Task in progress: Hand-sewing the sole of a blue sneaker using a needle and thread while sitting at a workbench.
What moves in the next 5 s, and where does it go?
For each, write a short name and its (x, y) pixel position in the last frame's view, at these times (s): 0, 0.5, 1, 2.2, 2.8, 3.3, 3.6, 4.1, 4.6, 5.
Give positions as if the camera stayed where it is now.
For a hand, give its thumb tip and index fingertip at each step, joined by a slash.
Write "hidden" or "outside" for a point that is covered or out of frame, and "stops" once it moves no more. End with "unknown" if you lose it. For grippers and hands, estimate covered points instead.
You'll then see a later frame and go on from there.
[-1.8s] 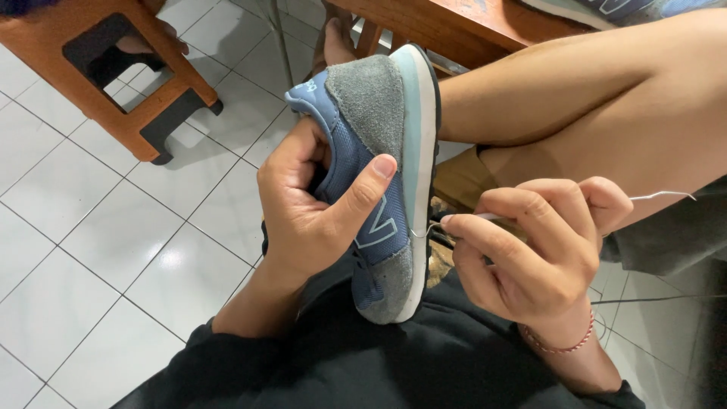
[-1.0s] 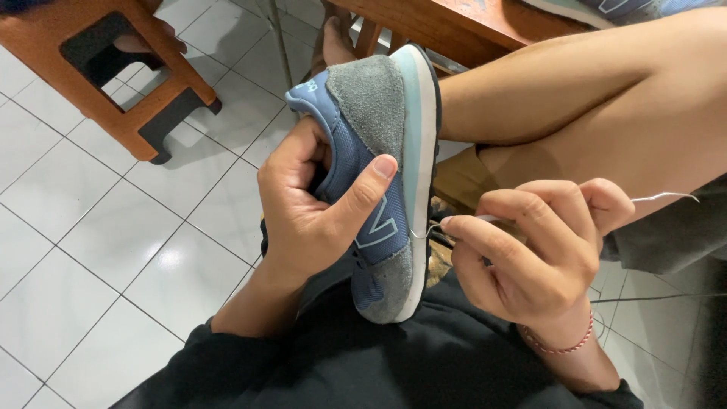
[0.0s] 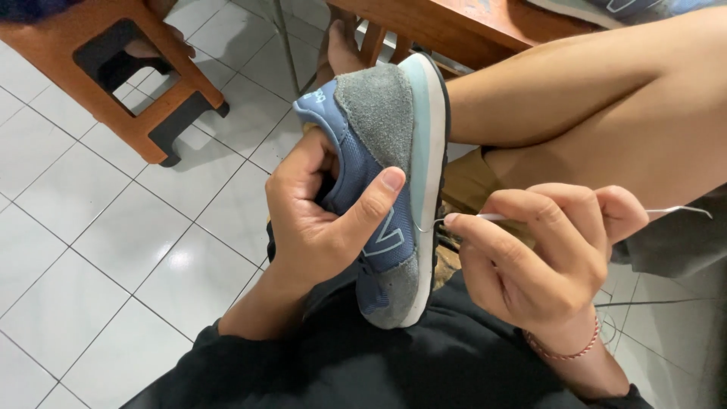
blue and grey sneaker: (383, 189) (384, 192) (385, 194) (521, 170) (601, 230) (596, 227) (585, 221) (592, 220) (594, 223) (566, 198)
double-ended metal hook pick: (561, 215) (560, 213) (550, 204) (684, 235) (680, 285) (680, 303) (676, 300) (708, 282) outside (691, 268)
left hand: (397, 171)/(367, 175) (398, 172)/(366, 177) (401, 175)/(377, 167) (549, 130)/(498, 138) (630, 209)/(592, 171) (604, 266)/(542, 132) (599, 247)/(544, 143) (598, 244)/(551, 147) (602, 253)/(549, 147) (573, 227)/(522, 122)
right hand: (479, 207)/(450, 228) (485, 203)/(456, 224) (498, 187)/(453, 193) (668, 235)/(660, 226) (662, 266)/(659, 264) (597, 296)/(647, 271) (689, 301)/(636, 271) (648, 264)/(657, 269) (651, 255)/(661, 269) (655, 238)/(647, 241)

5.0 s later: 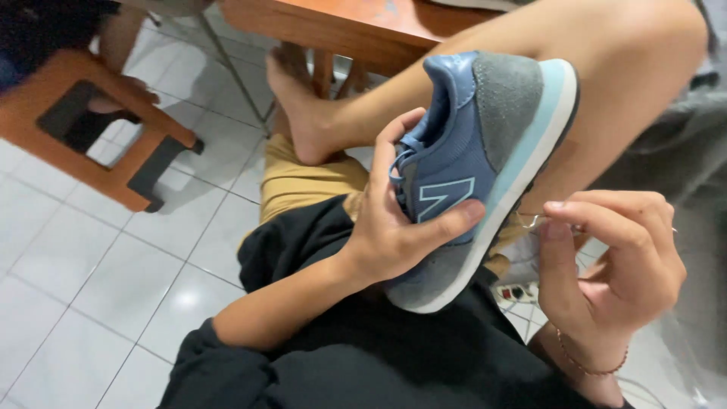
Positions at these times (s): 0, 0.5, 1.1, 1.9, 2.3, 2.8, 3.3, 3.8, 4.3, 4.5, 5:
blue and grey sneaker: (471, 182) (385, 162) (383, 171) (373, 174) (369, 173) (352, 173) (341, 168) (328, 162) (342, 171) (344, 174) (365, 176)
double-ended metal hook pick: (593, 228) (471, 207) (518, 148) (492, 228) (492, 224) (506, 209) (520, 184) (525, 178) (511, 175) (515, 176) (506, 181)
left hand: (477, 209)/(424, 117) (374, 165)/(359, 119) (378, 182)/(359, 121) (367, 204)/(341, 117) (364, 199)/(338, 115) (346, 192)/(320, 110) (338, 181)/(307, 109) (323, 175)/(286, 115) (347, 190)/(303, 116) (348, 195)/(304, 115) (370, 192)/(329, 117)
right hand: (558, 205)/(553, 210) (437, 203)/(432, 200) (447, 142)/(436, 148) (444, 237)/(450, 248) (449, 226)/(442, 240) (464, 204)/(455, 214) (476, 181)/(467, 185) (479, 174)/(470, 179) (468, 170)/(453, 174) (474, 169)/(460, 175) (466, 183)/(460, 182)

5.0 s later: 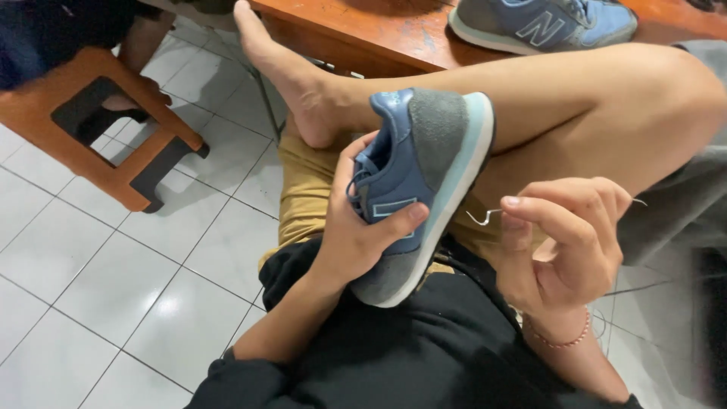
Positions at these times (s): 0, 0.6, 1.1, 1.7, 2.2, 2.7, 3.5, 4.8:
blue and grey sneaker: (415, 193) (385, 163) (326, 172) (345, 179) (381, 189) (437, 204) (444, 200) (446, 221)
double-ended metal hook pick: (557, 207) (537, 101) (450, 121) (560, 225) (549, 229) (562, 233) (539, 240) (570, 243)
left hand: (422, 208)/(382, 138) (387, 157)/(368, 110) (328, 171)/(310, 119) (345, 180)/(328, 124) (387, 195)/(375, 127) (448, 216)/(452, 150) (477, 217)/(485, 144) (489, 202)/(467, 147)
right hand: (520, 206)/(512, 205) (488, 91)/(473, 93) (392, 113)/(366, 125) (492, 218)/(463, 224) (510, 224)/(503, 215) (542, 224)/(544, 218) (496, 241)/(534, 211) (521, 220)/(519, 222)

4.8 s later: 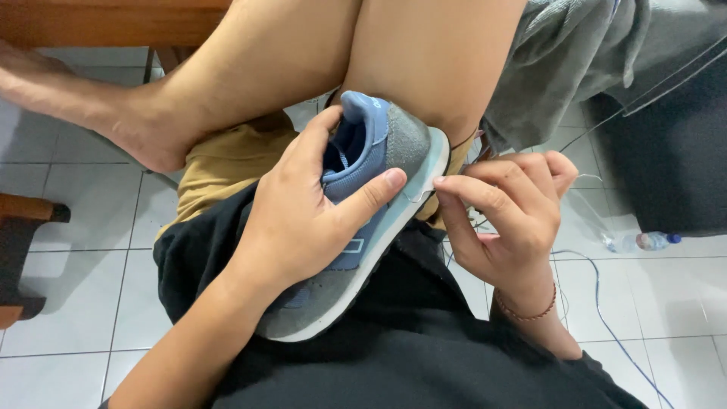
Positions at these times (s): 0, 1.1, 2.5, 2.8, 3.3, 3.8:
double-ended metal hook pick: (502, 184) (512, 183) (511, 182) (510, 184) (517, 179) (502, 185)
right hand: (440, 177)/(439, 181) (454, 173)/(454, 185) (453, 175)/(452, 185) (453, 176)/(451, 186) (457, 169)/(456, 179) (445, 182)/(444, 189)

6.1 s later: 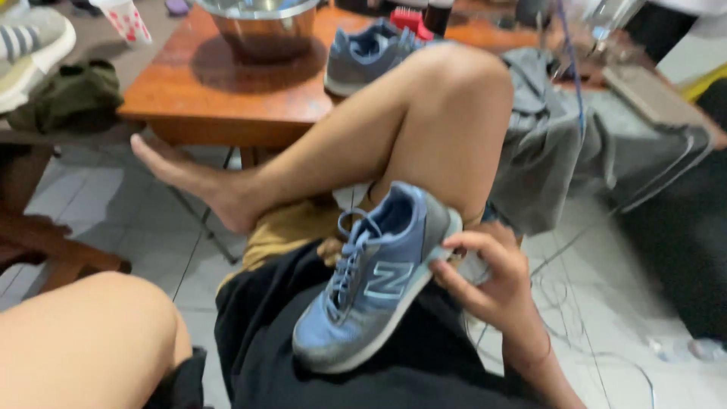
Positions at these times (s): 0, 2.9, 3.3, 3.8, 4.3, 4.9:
blue and grey sneaker: (381, 278) (389, 265) (384, 259) (398, 237) (401, 235) (436, 229)
double-ended metal hook pick: (463, 257) (467, 245) (466, 245) (514, 248) (554, 256) (541, 232)
right hand: (436, 260)/(445, 246) (437, 251)/(450, 236) (435, 248)/(446, 233) (479, 251)/(496, 223) (535, 256)/(533, 229) (520, 219)/(519, 216)

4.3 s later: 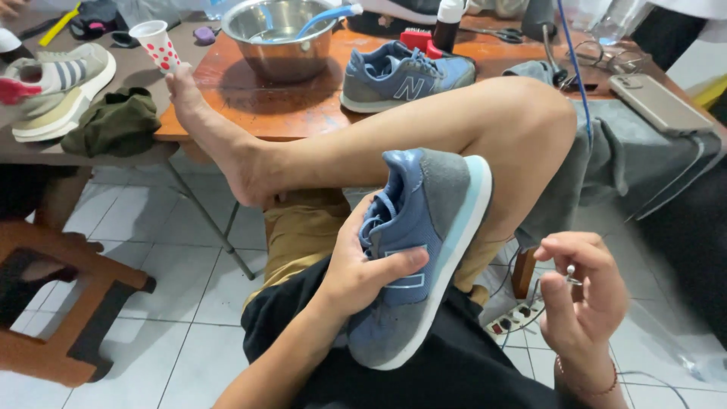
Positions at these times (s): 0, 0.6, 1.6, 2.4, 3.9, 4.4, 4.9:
blue and grey sneaker: (415, 256) (449, 249) (422, 245) (423, 257) stops
double-ended metal hook pick: (570, 275) (555, 251) (531, 255) (522, 248) (532, 243) (527, 244) (539, 220)
left hand: (424, 253)/(411, 204) (453, 228)/(434, 197) (420, 231)/(407, 195) (428, 238)/(409, 205) stops
right hand: (550, 276)/(547, 248) (534, 238)/(533, 235) (501, 259)/(504, 257) (481, 246)/(479, 249) (484, 234)/(475, 242) (480, 241)/(474, 247) (502, 207)/(488, 208)

